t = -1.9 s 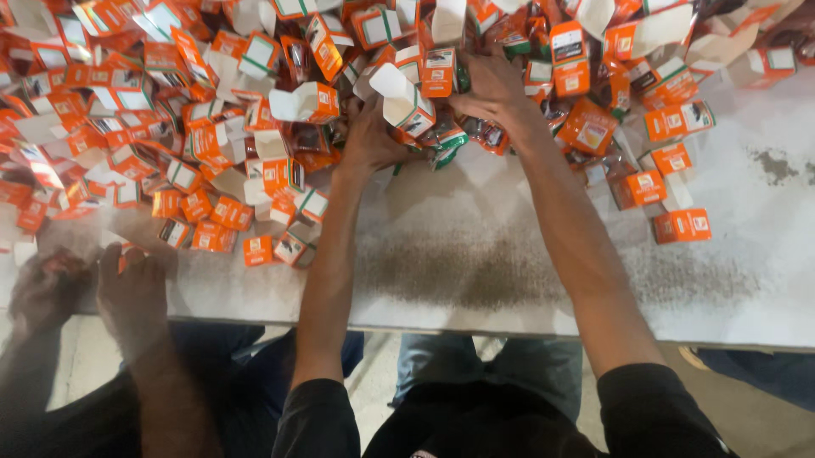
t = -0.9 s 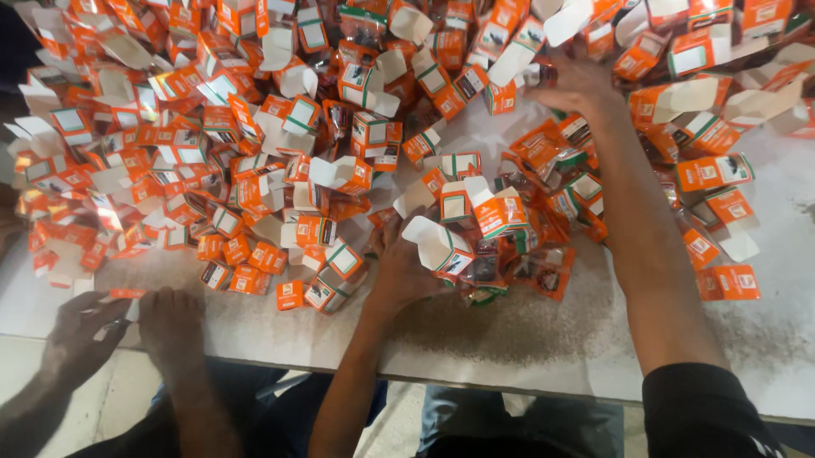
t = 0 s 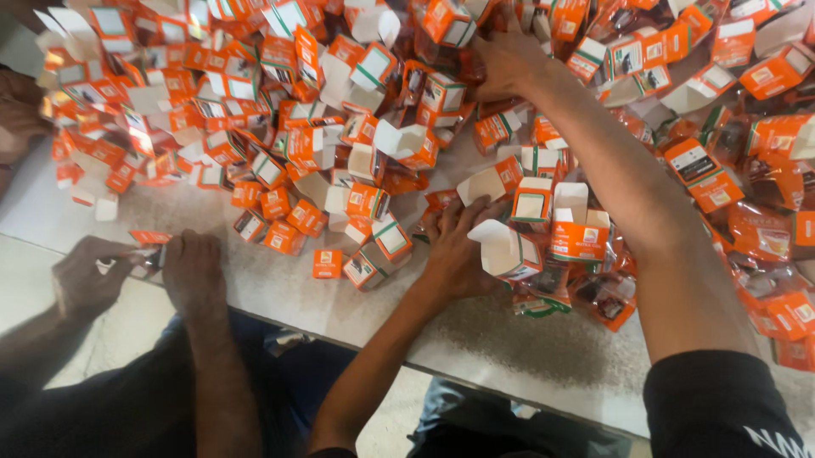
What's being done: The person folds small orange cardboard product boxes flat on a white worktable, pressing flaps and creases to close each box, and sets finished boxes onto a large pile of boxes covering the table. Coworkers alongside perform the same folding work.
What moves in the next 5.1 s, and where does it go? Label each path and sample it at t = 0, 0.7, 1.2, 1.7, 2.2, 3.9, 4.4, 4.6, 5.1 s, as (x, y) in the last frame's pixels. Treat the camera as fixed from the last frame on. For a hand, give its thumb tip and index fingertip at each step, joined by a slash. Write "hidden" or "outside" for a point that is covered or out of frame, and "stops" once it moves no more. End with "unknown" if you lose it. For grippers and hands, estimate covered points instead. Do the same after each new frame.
small orange cardboard box: (509, 252) (509, 252) (509, 252) (509, 252) (509, 252) (490, 245) (569, 355) (571, 349) (558, 342)
orange and green plastic pouch: hidden hidden hidden hidden hidden hidden (681, 373) (648, 382) (565, 335)
bunch of orange plastic pouches: hidden (419, 52) hidden hidden hidden (689, 201) stops
left hand: (502, 286)/(501, 206) (513, 290)/(500, 209) (518, 291)/(505, 213) (516, 284)/(503, 206) (507, 270)/(496, 199) (496, 251)/(477, 211) (571, 377)/(547, 317) (572, 368)/(559, 314) (570, 364)/(564, 300)
right hand: (466, 102)/(465, 39) (423, 88)/(424, 38) (465, 127)/(435, 65) (473, 96)/(454, 72) unknown

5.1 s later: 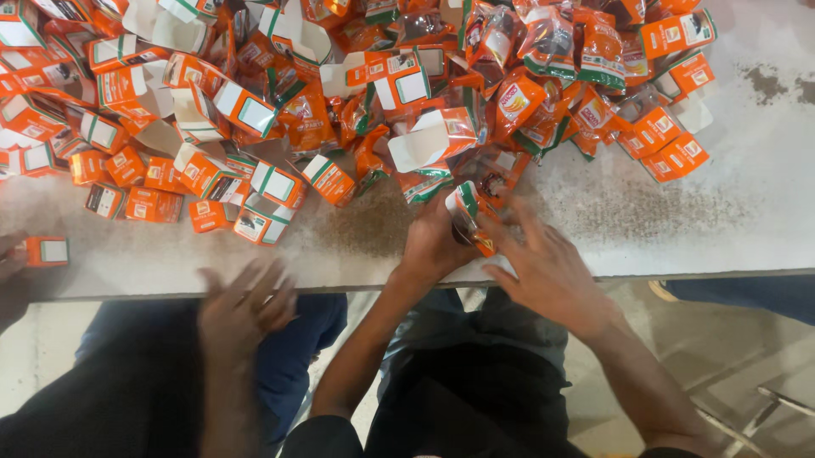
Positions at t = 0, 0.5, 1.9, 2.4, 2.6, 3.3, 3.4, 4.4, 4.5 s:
small orange cardboard box: (462, 223) (476, 226) (475, 209) (473, 229) (476, 227) (473, 224) (474, 225) hidden hidden
small orange cardboard box: (438, 137) (438, 137) (438, 137) (438, 137) (438, 137) (438, 137) (438, 137) (455, 170) (445, 202)
orange and green plastic pouch: (498, 172) (498, 172) (498, 172) (498, 172) (498, 172) (498, 172) (498, 172) (472, 169) (469, 169)
left hand: (489, 247)/(467, 187) (495, 252)/(480, 197) (462, 236)/(464, 205) (460, 238)/(454, 229) (461, 240)/(463, 225) (470, 244)/(460, 238) (471, 260)/(457, 244) (467, 190)/(437, 166) (471, 216)/(443, 190)
right hand: (488, 262)/(482, 218) (497, 241)/(486, 228) (476, 242)/(474, 213) (482, 240)/(492, 240) (484, 243)/(493, 229) (483, 235)/(483, 224) (481, 245)/(478, 231) (479, 192)/(479, 156) (487, 217)/(484, 178)

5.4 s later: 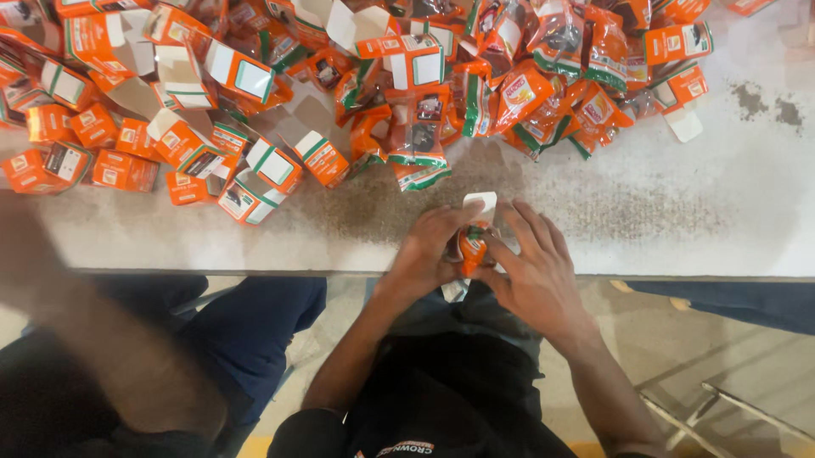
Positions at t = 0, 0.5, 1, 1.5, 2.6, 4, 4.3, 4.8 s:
small orange cardboard box: (472, 243) (475, 229) (476, 240) (472, 225) (468, 229) (476, 231) (600, 268) (729, 149)
small orange cardboard box: hidden hidden hidden hidden hidden (597, 229) (597, 229) (529, 209)
orange and green plastic pouch: (472, 248) (475, 232) (473, 243) (469, 230) hidden hidden hidden hidden
left hand: (479, 267)/(478, 207) (483, 254)/(478, 197) (479, 272)/(476, 214) (468, 246)/(449, 206) (460, 246)/(459, 226) (458, 253)/(464, 242) (548, 254)/(532, 187) (520, 234)/(520, 184)
right hand: (473, 274)/(485, 235) (472, 249)/(485, 217) (468, 266)/(474, 234) (463, 260)/(480, 216) (470, 246)/(478, 242) (474, 261)/(475, 245) (585, 291)/(608, 273) (582, 197)/(608, 173)

